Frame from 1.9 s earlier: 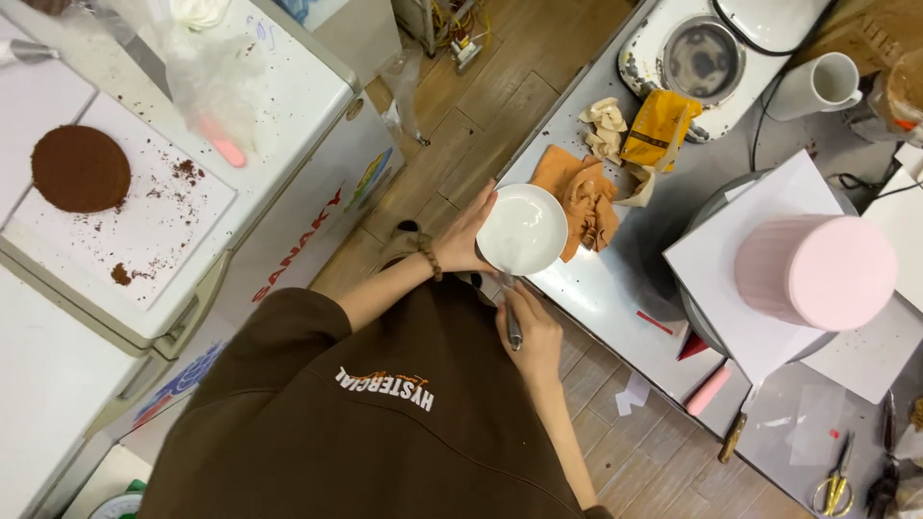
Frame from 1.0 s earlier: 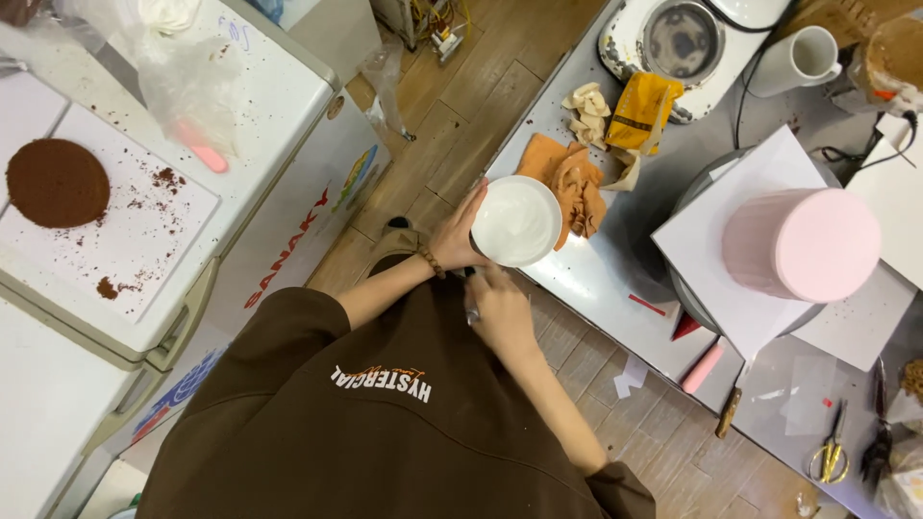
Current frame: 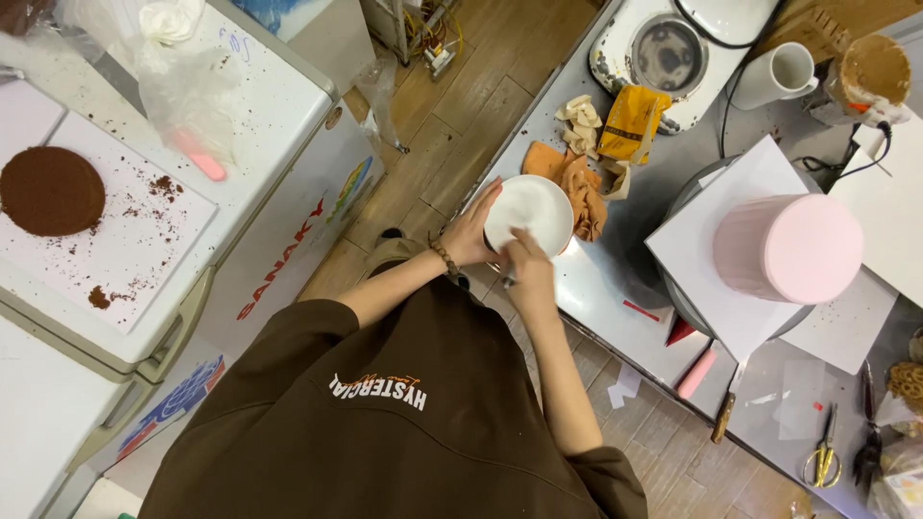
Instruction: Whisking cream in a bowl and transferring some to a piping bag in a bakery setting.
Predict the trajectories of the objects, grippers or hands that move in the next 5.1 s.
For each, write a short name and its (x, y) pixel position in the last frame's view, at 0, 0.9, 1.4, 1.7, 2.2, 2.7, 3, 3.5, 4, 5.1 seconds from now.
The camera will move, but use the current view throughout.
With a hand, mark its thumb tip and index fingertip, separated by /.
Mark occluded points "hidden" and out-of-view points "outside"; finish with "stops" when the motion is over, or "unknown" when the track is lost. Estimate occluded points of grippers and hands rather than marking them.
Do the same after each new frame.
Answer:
metal whisk: (516, 242) (509, 242) (515, 253) (489, 266) (493, 249) (505, 245) (516, 245) (500, 261) (490, 257) (496, 251)
left hand: (507, 248)/(497, 184) (504, 247)/(494, 195) (503, 252)/(485, 217) stops

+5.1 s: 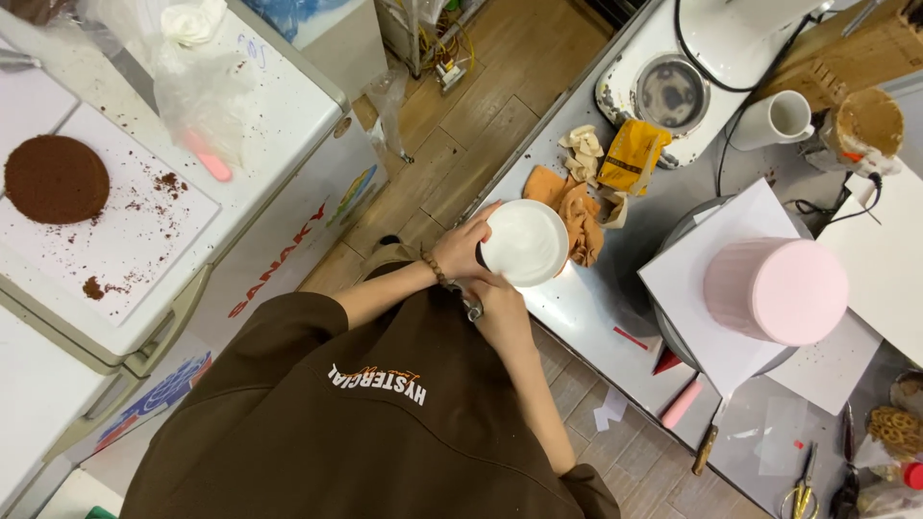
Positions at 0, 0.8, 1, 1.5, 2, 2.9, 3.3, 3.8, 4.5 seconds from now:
metal whisk: (489, 281) (509, 272) (512, 268) (493, 280) (523, 270) (608, 290) (630, 301) (583, 262) (594, 278)
white chest freezer lid: (36, 404) (36, 404) (36, 404) (36, 404) (36, 404) (36, 404) (36, 404) (36, 404) outside
left hand: (496, 268)/(482, 240) (500, 270)/(484, 238) (501, 269)/(484, 236) (503, 268)/(487, 236) (501, 272)/(484, 239) (472, 220)/(471, 180) (458, 222)/(469, 195) (373, 242)/(375, 217) (184, 359)/(168, 363)
right hand: (488, 291)/(482, 280) (493, 279)/(487, 271) (495, 288)/(489, 265) (494, 287)/(489, 275) (502, 289)/(503, 278) (653, 305)/(631, 307) (667, 313)/(649, 308) (587, 260)/(584, 262) (577, 262)/(579, 269)

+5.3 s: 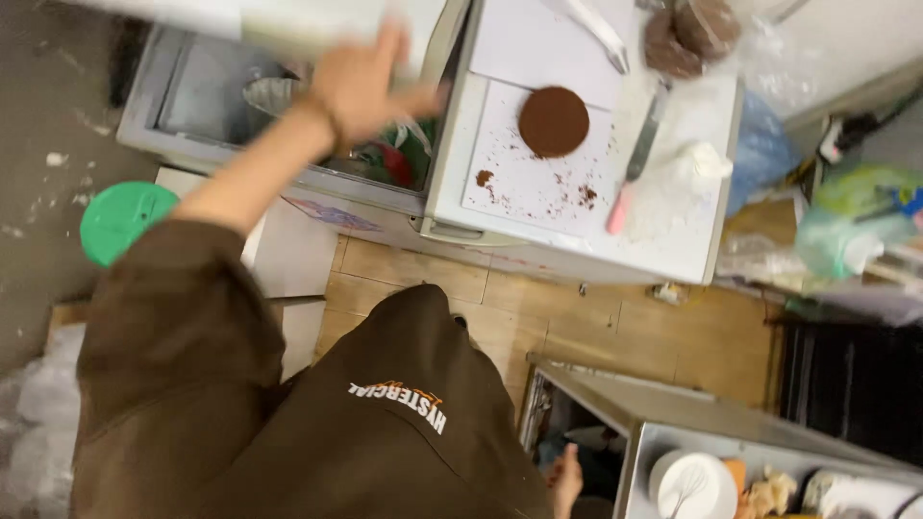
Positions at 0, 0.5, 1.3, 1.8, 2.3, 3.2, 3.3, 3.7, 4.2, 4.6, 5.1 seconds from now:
white chest freezer lid: (296, 22) outside outside stops
steel mixing bowl of whipped cream: (274, 98) (274, 98) (291, 104) (279, 107) (302, 116) (285, 144) (289, 148) (296, 195) (204, 204) (195, 287) (129, 321)
piping bag with pink cream: hidden hidden (268, 52) (268, 52) (268, 52) (268, 52) (268, 52) (268, 52) (219, 98) (237, 66) (289, 114)
right hand: (577, 443)/(567, 468) (543, 355)/(541, 358) (407, 201)/(405, 209) (429, 191)/(425, 199) (453, 226)/(449, 230) (508, 212)/(472, 197) (505, 207)/(466, 191) (470, 122)/(414, 121) (230, 26)/(225, 19) outside (345, 116)/(331, 101)

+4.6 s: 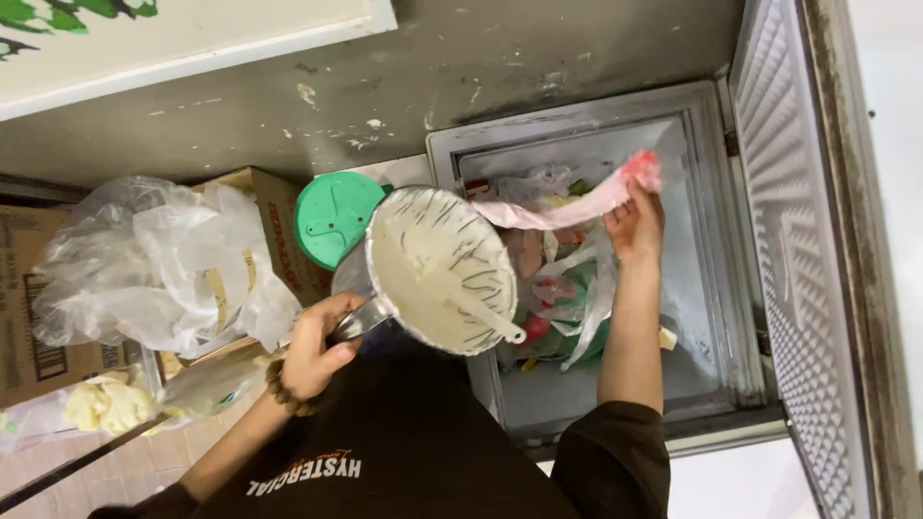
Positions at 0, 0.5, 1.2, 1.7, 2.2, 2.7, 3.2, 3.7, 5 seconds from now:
steel mixing bowl of whipped cream: (430, 274) (383, 247) (386, 210) (416, 185) (481, 168) (566, 221) (545, 238) (522, 255) (471, 190)
piping bag with pink cream: (577, 206) (533, 229) (570, 219) stops
piping bag with white cream and metal tip: (592, 236) (592, 236) (570, 226) (594, 253) (629, 359) outside outside outside hidden
left hand: (348, 353)/(365, 327) (262, 314)/(304, 297) (316, 273)/(330, 267) (337, 240)/(362, 230) (399, 183)/(421, 183) (509, 197)/(515, 206) (540, 218)/(520, 228) (514, 235)/(485, 246) (338, 191)/(381, 211)
right hand: (632, 184)/(640, 172) (545, 264)/(551, 248) (563, 240)/(558, 237) (609, 258)/(593, 269) (612, 374)/(599, 367) outside outside outside (566, 357)/(557, 360)

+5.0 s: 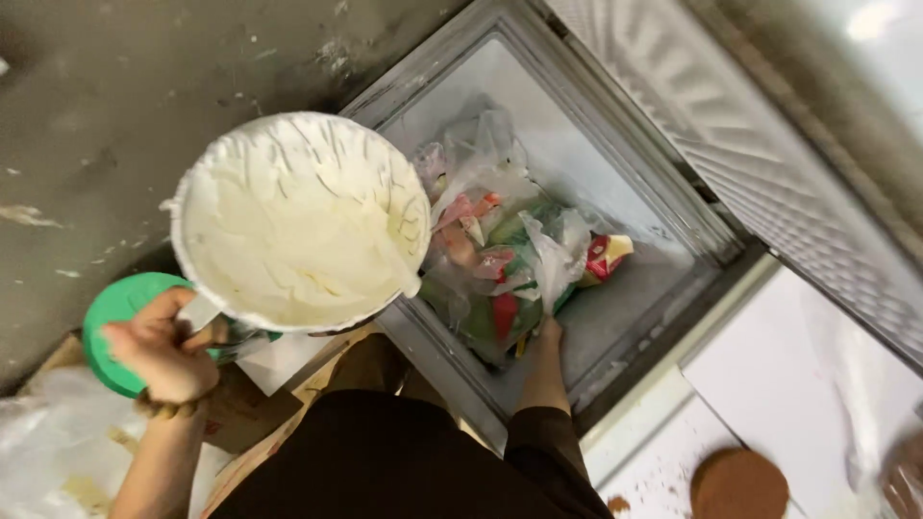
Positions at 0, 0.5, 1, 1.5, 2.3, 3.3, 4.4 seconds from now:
steel mixing bowl of whipped cream: (298, 225) (288, 198) (267, 212) (268, 211) (269, 179) (251, 176) (254, 153)
tray of colorful piping bags: (502, 252) (502, 232) (485, 221) (474, 191) (490, 187) stops
left hand: (100, 333)/(206, 310) (133, 356)/(222, 309) (135, 373)/(211, 330) (161, 370)/(209, 337) (108, 356)/(205, 299) (100, 350)/(185, 297) (115, 299)/(183, 262)
right hand: (549, 308)/(543, 315) (595, 237)/(602, 237) (554, 251)/(551, 266) (524, 225)/(523, 236) (523, 254)/(535, 246) (532, 242)/(539, 241) (543, 236)/(547, 226)

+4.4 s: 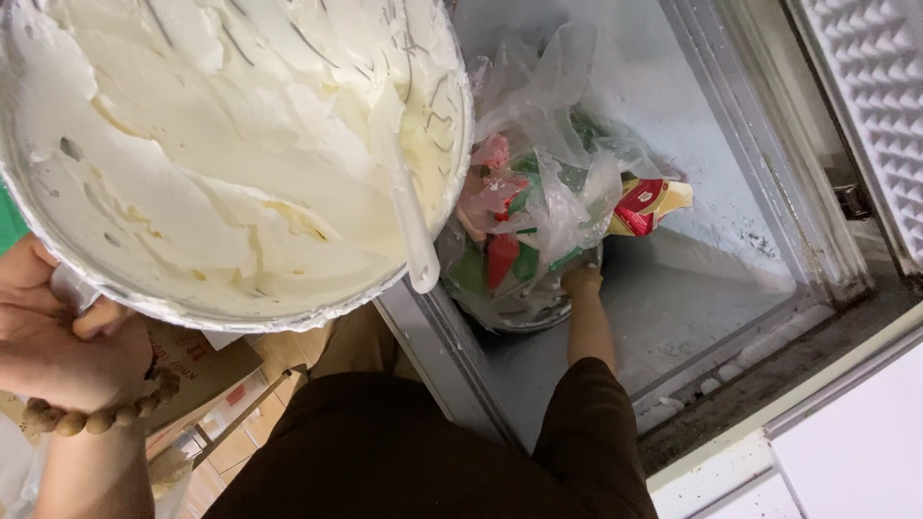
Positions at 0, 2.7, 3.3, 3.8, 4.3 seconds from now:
steel mixing bowl of whipped cream: (231, 144) hidden hidden (456, 251) (461, 248)
right hand: (574, 280)/(580, 270) outside outside outside outside

